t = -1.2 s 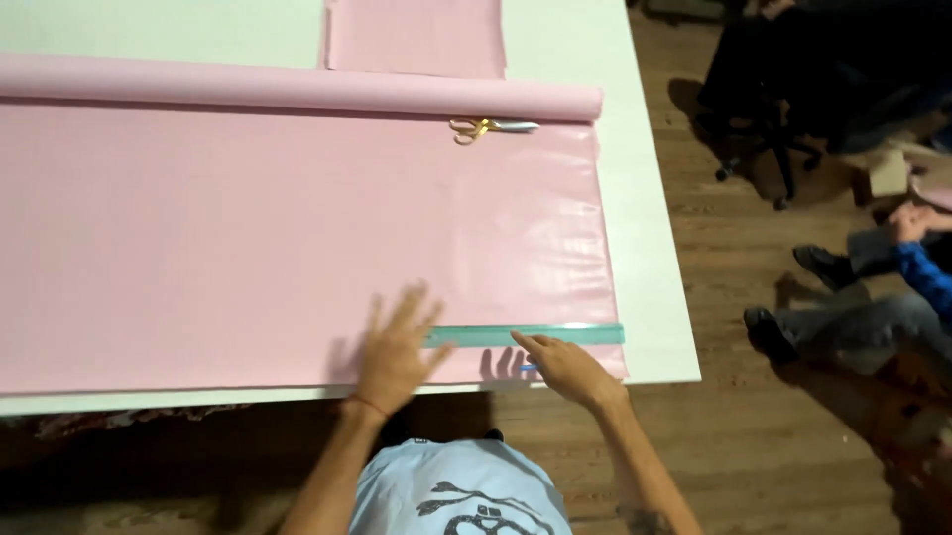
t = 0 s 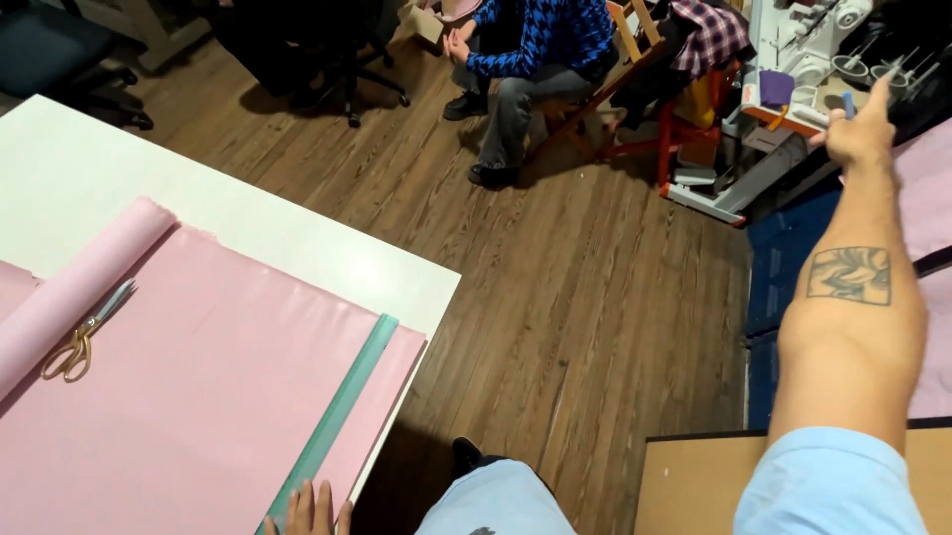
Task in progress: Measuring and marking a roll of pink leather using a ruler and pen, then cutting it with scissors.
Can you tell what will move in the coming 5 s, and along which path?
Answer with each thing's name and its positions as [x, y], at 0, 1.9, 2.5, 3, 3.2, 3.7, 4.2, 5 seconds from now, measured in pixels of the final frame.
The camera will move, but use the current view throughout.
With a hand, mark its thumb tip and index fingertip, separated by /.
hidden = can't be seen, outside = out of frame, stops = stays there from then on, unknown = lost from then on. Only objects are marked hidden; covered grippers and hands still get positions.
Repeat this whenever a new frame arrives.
blue pen: [849, 108] [814, 107] [715, 193] [716, 192] [721, 190] [725, 192] [736, 189] [750, 177]
left hand: [345, 499]/[321, 480] [341, 488]/[319, 469] [372, 486]/[334, 451] [493, 506]/[441, 433] [480, 528]/[445, 459] [472, 531]/[459, 464] [471, 527]/[457, 468] [474, 529]/[464, 472]
right hand: [841, 116]/[894, 67] [806, 139]/[865, 67] [700, 219]/[739, 177] [698, 215]/[729, 190] [714, 222]/[752, 175] [712, 223]/[732, 206] [723, 216]/[753, 199] [738, 208]/[770, 173]

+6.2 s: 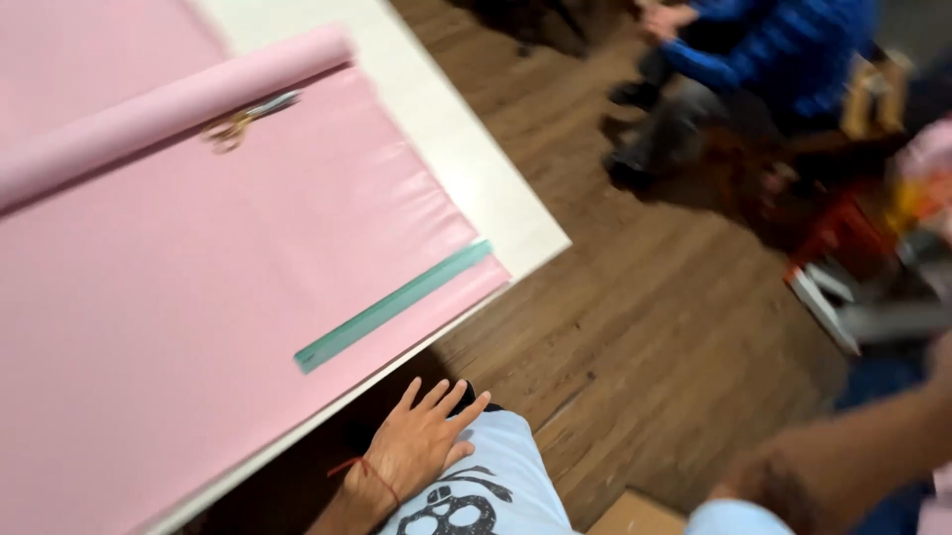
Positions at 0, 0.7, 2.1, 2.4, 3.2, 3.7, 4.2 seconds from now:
green plastic ruler: [394, 305] [421, 302] [258, 338] [255, 321] [265, 318] stops
blue pen: hidden [513, 299] [388, 440] [442, 351] [453, 325] [451, 319] [450, 316]
left hand: [472, 447]/[482, 394] [401, 371]/[372, 342] [286, 354]/[248, 282] [287, 355]/[252, 279] [296, 360]/[262, 287] stops
right hand: [889, 320]/[870, 268] [519, 289]/[498, 274] [368, 420]/[349, 406] [444, 326]/[418, 323] [472, 302]/[436, 300] [471, 295]/[434, 296] [469, 293]/[432, 293]

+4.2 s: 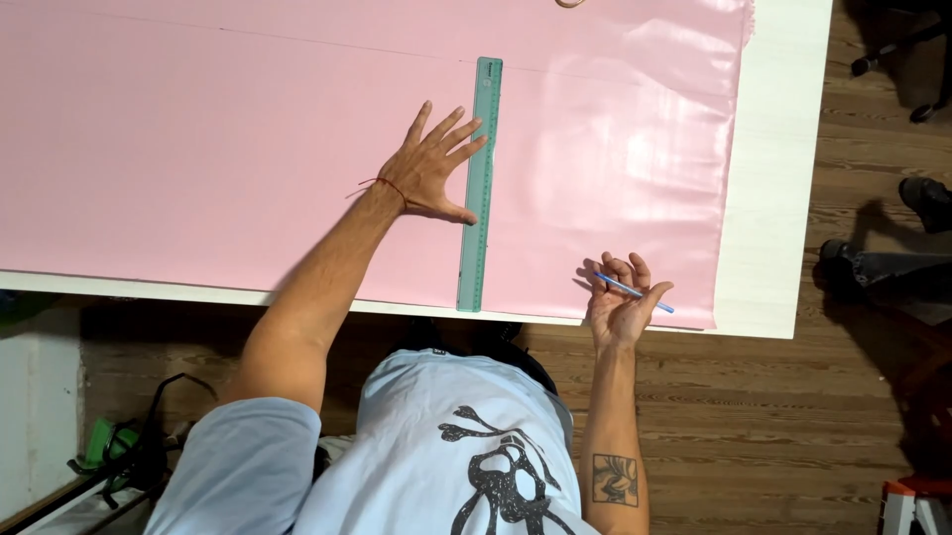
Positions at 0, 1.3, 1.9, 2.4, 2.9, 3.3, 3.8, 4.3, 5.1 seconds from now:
green plastic ruler: [479, 184] [479, 188] [474, 192] [479, 189] [475, 202] [365, 189] [322, 177] [318, 183] [389, 224]
blue pen: [634, 291] [572, 180] [519, 104] [508, 295] [560, 367] [563, 392] [582, 405] [587, 414] [468, 321]
left hand: [473, 232]/[483, 139] [470, 233]/[484, 142] [467, 237]/[477, 148] [471, 240]/[484, 148] [468, 243]/[481, 149] [378, 239]/[349, 149] [317, 212]/[274, 172] [305, 234]/[271, 203] [363, 277]/[366, 234]
right hand: [671, 285]/[633, 257] [565, 166]/[569, 172] [512, 93]/[519, 99] [501, 288]/[514, 295] [552, 352]/[558, 343] [558, 375]/[563, 366] [560, 395]/[574, 387] [578, 422]/[573, 417] [481, 337]/[476, 309]

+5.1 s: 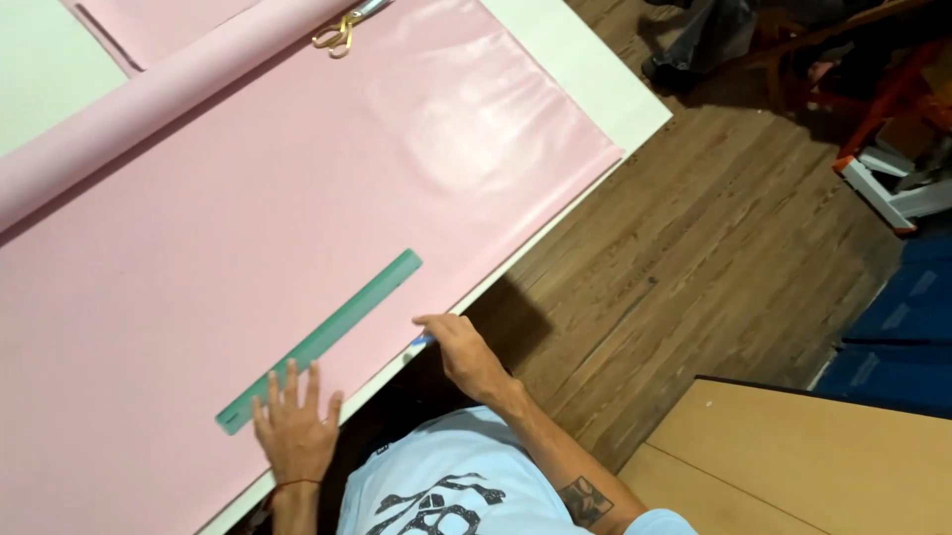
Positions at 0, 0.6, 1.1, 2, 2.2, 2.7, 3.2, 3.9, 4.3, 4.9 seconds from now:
green plastic ruler: [320, 340] [324, 331] [322, 342] [276, 249] [264, 244] [263, 238] [262, 234] [272, 234] [274, 219] [258, 222]
blue pen: [424, 340] [399, 352] [439, 305] [395, 202] [390, 196] [390, 188] [390, 186] [394, 172] [213, 228] [214, 246]
left hand: [337, 394]/[310, 364] [334, 390]/[304, 360] [337, 402]/[299, 377] [266, 309]/[229, 298] [262, 307]/[217, 294] [275, 305]/[216, 291] [275, 303]/[213, 287] [269, 301]/[211, 283] [274, 299]/[227, 285] [254, 300]/[227, 282]
right hand: [445, 343]/[420, 326] [389, 350]/[397, 339] [431, 311]/[424, 301] [377, 213]/[360, 194] [372, 210]/[354, 188] [371, 204]/[354, 181] [370, 197]/[352, 176] [374, 180]/[367, 177] [200, 236]/[198, 233] [196, 265]/[205, 254]

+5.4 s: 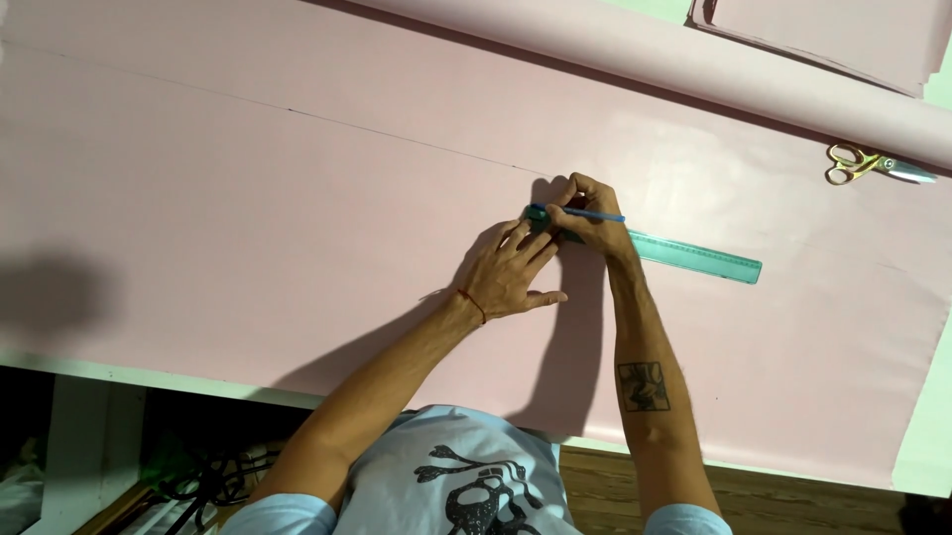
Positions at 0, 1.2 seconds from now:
green plastic ruler: [644, 245] [650, 263]
blue pen: [579, 213] [643, 303]
right hand: [548, 207]/[565, 207] [666, 295]/[666, 253]

